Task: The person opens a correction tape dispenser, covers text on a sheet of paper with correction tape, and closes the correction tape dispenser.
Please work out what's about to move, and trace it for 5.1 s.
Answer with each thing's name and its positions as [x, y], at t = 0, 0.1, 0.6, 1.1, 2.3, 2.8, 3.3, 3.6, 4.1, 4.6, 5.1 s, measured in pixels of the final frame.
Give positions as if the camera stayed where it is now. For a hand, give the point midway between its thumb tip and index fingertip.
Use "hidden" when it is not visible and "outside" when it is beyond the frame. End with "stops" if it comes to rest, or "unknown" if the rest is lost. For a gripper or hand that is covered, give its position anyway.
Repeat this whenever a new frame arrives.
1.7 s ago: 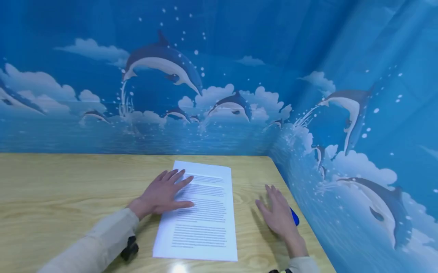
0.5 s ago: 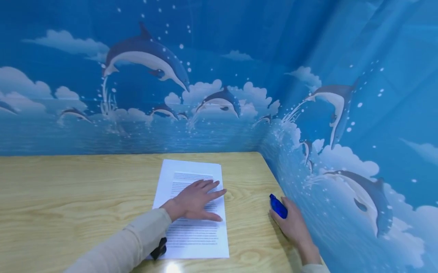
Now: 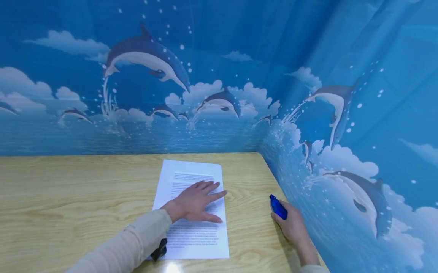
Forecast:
blue correction tape dispenser: [279, 208] [279, 208] [274, 201] [260, 194] [214, 190] [211, 194] [205, 200] [202, 201] [198, 201] [195, 199] [204, 192]
right hand: [277, 207] [277, 207] [272, 200] [259, 193] [216, 188] [212, 189] [214, 191] [208, 189] [204, 192] [204, 188] [215, 181]

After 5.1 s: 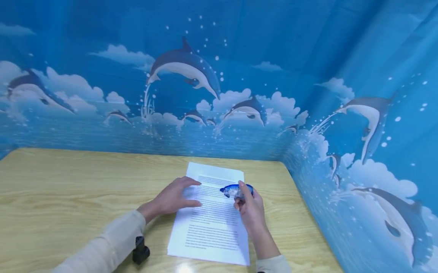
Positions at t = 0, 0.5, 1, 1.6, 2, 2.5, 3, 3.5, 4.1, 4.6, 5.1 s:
blue correction tape dispenser: [237, 192] [236, 191] [218, 193] [208, 193] [207, 193] [211, 193] [216, 194] [222, 196] [230, 197] [237, 198] [242, 199]
left hand: [200, 195] [189, 202] unknown
right hand: [239, 185] [239, 184] [215, 186] [204, 190] [202, 191] [205, 192] [212, 194] [218, 195] [226, 196] [232, 197] [238, 199]

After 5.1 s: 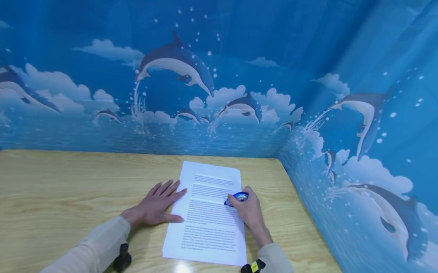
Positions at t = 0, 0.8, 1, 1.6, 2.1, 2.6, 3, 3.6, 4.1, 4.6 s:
blue correction tape dispenser: [238, 198] [246, 200] [247, 200] [247, 200] [250, 194] [244, 194] [238, 196] [234, 194] stops
right hand: [234, 198] [242, 200] [242, 200] [244, 200] [251, 189] [246, 188] [241, 188] [237, 188] stops

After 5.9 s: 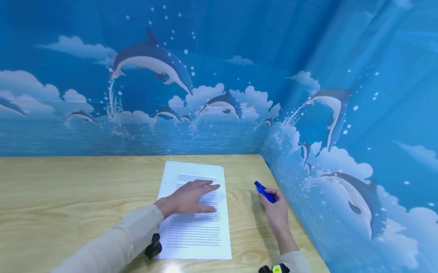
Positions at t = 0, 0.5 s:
blue correction tape dispenser: [266, 193] [282, 202]
left hand: [217, 198] [230, 209]
right hand: [262, 193] [278, 202]

